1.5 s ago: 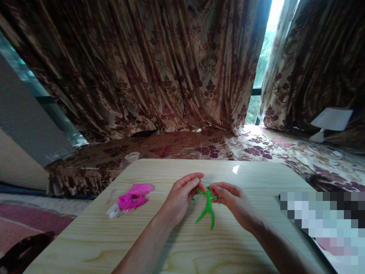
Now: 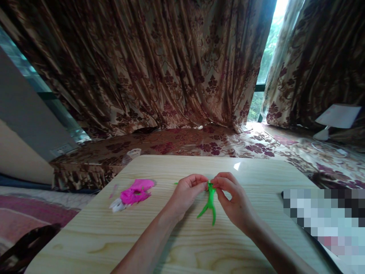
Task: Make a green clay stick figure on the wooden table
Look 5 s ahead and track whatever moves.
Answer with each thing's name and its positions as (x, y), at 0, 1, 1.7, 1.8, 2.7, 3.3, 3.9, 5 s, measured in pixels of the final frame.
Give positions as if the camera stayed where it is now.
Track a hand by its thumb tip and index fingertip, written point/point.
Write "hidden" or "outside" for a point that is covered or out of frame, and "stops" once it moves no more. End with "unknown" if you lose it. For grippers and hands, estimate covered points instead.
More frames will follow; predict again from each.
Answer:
thin green clay strip: (209, 184) (212, 185) (209, 184) (208, 183) (213, 186) (212, 197) (213, 189) (211, 186)
left hand: (208, 185)/(209, 182) (210, 190)/(210, 191) (206, 182)/(207, 183) (204, 182)/(205, 181) (211, 189)/(211, 184) (206, 181)/(208, 185) (207, 188)/(209, 186) (208, 181)/(213, 190)
right hand: (220, 190)/(212, 186) (219, 189)/(214, 181) (223, 186)/(218, 179) (221, 186)/(215, 179) (213, 190)/(211, 184) (222, 208)/(219, 209) (221, 197)/(219, 199) (217, 190)/(214, 192)

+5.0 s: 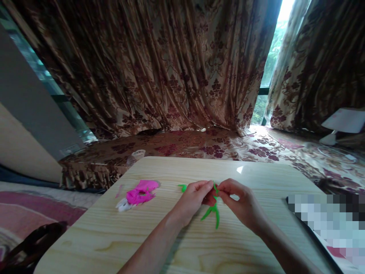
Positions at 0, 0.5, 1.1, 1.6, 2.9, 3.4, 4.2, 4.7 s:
left hand: (213, 183)/(218, 193) (216, 189)/(218, 188) (224, 181)/(225, 184) (221, 182)/(222, 179) (213, 181)/(218, 187) (217, 185)/(214, 188) (216, 182)/(218, 188) (220, 185)/(222, 187)
right hand: (222, 192)/(218, 194) (220, 192)/(217, 192) (228, 188)/(223, 187) (229, 187)/(224, 176) (222, 192)/(217, 183) (219, 193)/(215, 185) (224, 189)/(221, 186) (225, 190)/(221, 188)

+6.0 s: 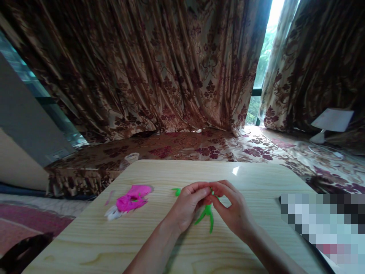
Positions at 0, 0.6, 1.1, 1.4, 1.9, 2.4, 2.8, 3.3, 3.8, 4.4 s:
left hand: (211, 192)/(214, 188) (209, 187)/(213, 193) (209, 187)/(214, 199) (209, 190)/(211, 200) (210, 188)/(213, 200) (209, 190)/(213, 201) (209, 189)/(213, 201) (205, 185)/(212, 199) (208, 188)/(212, 200) (208, 187)/(212, 196)
right hand: (214, 196)/(208, 188) (217, 191)/(213, 190) (215, 194)/(210, 192) (215, 194)/(210, 190) (215, 194)/(210, 195) (214, 196)/(208, 190) stops

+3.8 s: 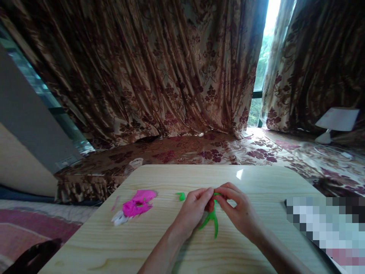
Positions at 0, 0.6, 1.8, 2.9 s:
left hand: (212, 192)/(216, 204) (212, 191)/(216, 200) (211, 190)/(216, 191) (212, 194)/(215, 199)

